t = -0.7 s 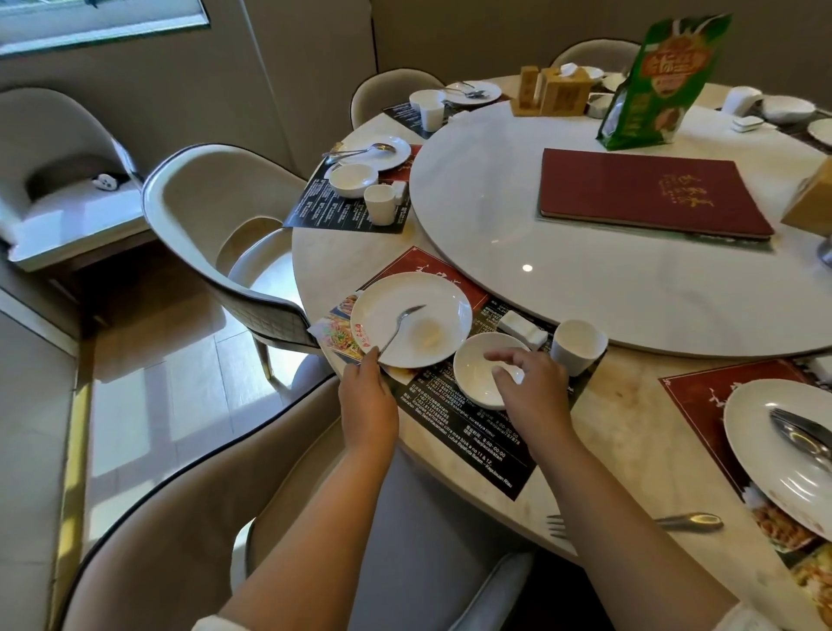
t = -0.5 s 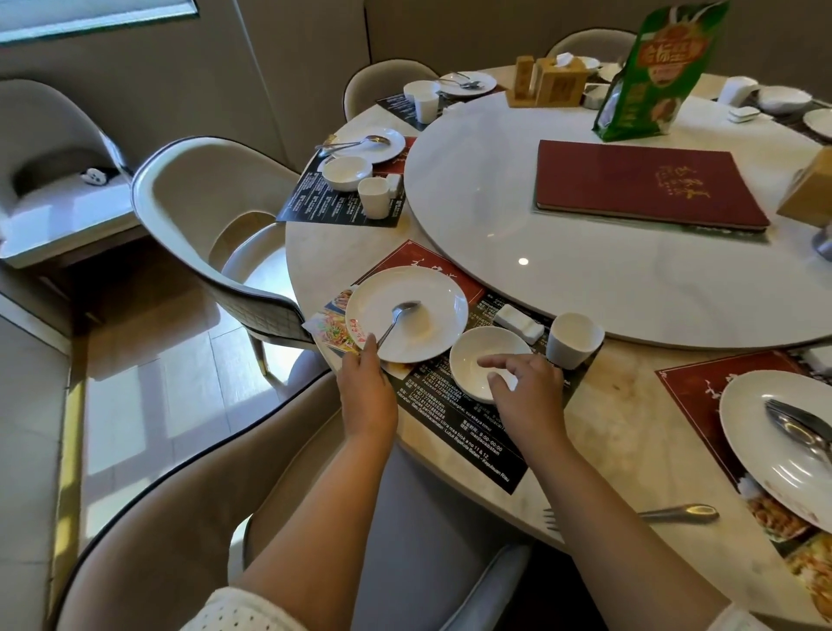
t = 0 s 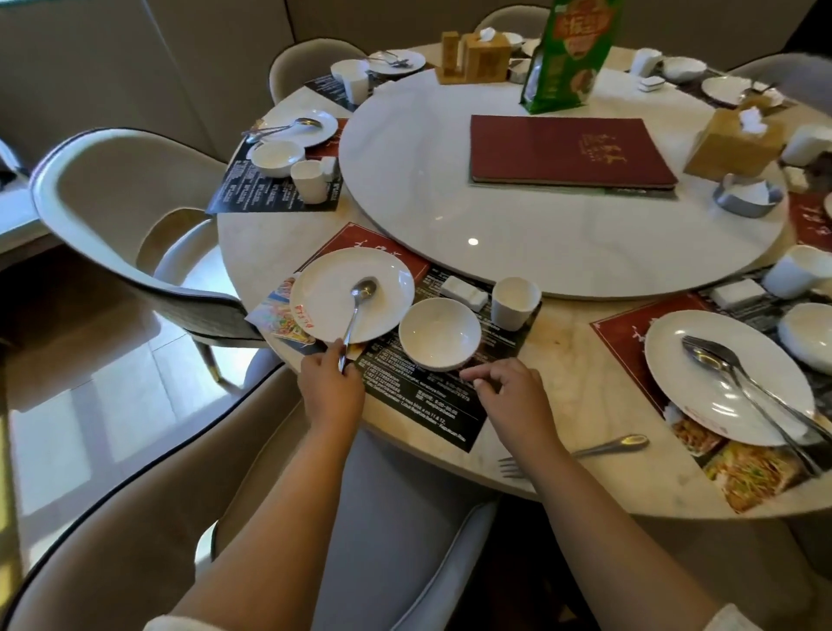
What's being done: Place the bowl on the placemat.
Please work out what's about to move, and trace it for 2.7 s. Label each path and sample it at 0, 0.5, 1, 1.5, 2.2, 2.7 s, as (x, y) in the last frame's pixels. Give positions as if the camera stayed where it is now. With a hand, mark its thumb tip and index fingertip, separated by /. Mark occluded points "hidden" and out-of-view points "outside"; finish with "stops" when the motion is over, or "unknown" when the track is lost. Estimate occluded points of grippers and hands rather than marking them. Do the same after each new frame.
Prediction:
metal fork: (577, 454) (583, 463) (524, 413) (457, 356) (318, 306) (324, 305)
left hand: (347, 362)/(337, 340) (452, 405)/(468, 397) (466, 406)/(488, 399) (439, 375)/(458, 388) (322, 334)/(314, 313) (325, 326)/(317, 316)
right hand: (478, 377)/(460, 372) (525, 468)/(504, 452) (527, 377)/(519, 375) (492, 312)/(488, 304) (401, 349)/(403, 319) (403, 348)/(404, 327)

